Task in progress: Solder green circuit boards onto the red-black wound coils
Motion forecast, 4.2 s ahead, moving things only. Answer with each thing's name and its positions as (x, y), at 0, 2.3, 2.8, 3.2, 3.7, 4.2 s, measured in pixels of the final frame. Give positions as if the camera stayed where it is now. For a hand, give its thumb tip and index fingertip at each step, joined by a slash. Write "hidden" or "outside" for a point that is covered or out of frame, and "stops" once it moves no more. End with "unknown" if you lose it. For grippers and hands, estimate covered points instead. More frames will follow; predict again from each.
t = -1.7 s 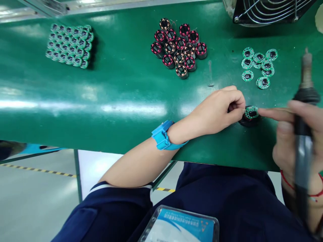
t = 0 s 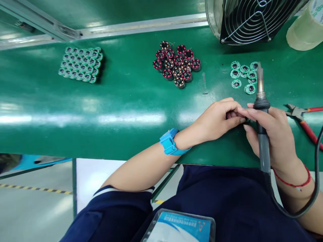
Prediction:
soldering iron: (262, 121) (288, 115) (266, 118) (277, 119) (282, 118) (270, 115)
round green circuit board: (247, 119) (241, 116) (243, 117) (255, 117) (263, 120) (250, 118)
red-black wound coil: hidden (241, 120) (242, 118) (243, 117) (250, 114) (246, 122)
left hand: (243, 119)/(242, 122) (233, 115)/(236, 119) (235, 118)/(239, 117) (247, 122)/(248, 117) (251, 115)/(255, 109) (249, 114)/(260, 114)
right hand: (246, 127)/(245, 109) (263, 122)/(277, 97) (244, 126)/(252, 101) (249, 127)/(263, 102) (252, 128)/(264, 112) (245, 127)/(252, 109)

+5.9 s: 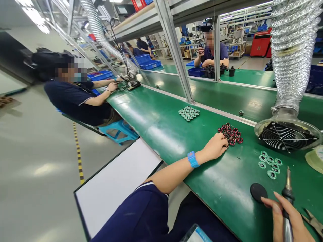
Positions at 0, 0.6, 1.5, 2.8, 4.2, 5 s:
soldering iron: hidden (301, 210) (295, 206) (294, 204) (282, 197) (282, 195)
red-black wound coil: (226, 145) (279, 196) (273, 197) (265, 189) (260, 188) (263, 189)
round green circuit board: (262, 165) (262, 165) (262, 165) (266, 168) (263, 193) (264, 191)
left hand: (227, 150)/(229, 149) (275, 199)/(272, 186) (269, 181)/(260, 185) (266, 172)/(269, 169) (254, 188)/(264, 187) (260, 186)/(261, 189)

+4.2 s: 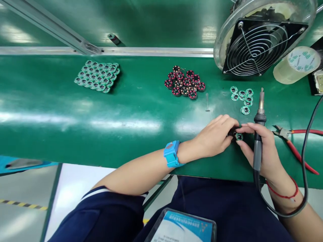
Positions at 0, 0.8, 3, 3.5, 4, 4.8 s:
soldering iron: (259, 134) (259, 132) hidden (270, 152) (279, 142) (260, 141)
left hand: (229, 136)/(239, 130) (236, 133)/(237, 136) (234, 131)/(235, 133) (234, 131)/(235, 134) (234, 131)/(235, 134) (236, 137)/(237, 139)

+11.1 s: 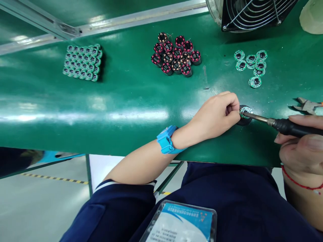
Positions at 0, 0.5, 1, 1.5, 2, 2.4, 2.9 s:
soldering iron: (293, 128) (296, 120) (300, 111) (268, 118) (281, 119) (291, 121) (289, 127)
red-black wound coil: (245, 117) (245, 116) (244, 118) (241, 117) (243, 111) (246, 107) (252, 121)
round green circuit board: (246, 112) (246, 111) (246, 112) (248, 113) (257, 114) (261, 115) (258, 120)
black round pad: (244, 117) (244, 117) (244, 117) (239, 109) (238, 111) (238, 111) hidden
left hand: (232, 113)/(235, 117) (232, 113)/(235, 117) (233, 113)/(235, 116) (236, 114)/(240, 110) (249, 120)/(247, 113) (258, 118)/(255, 107) (257, 114)/(269, 110)

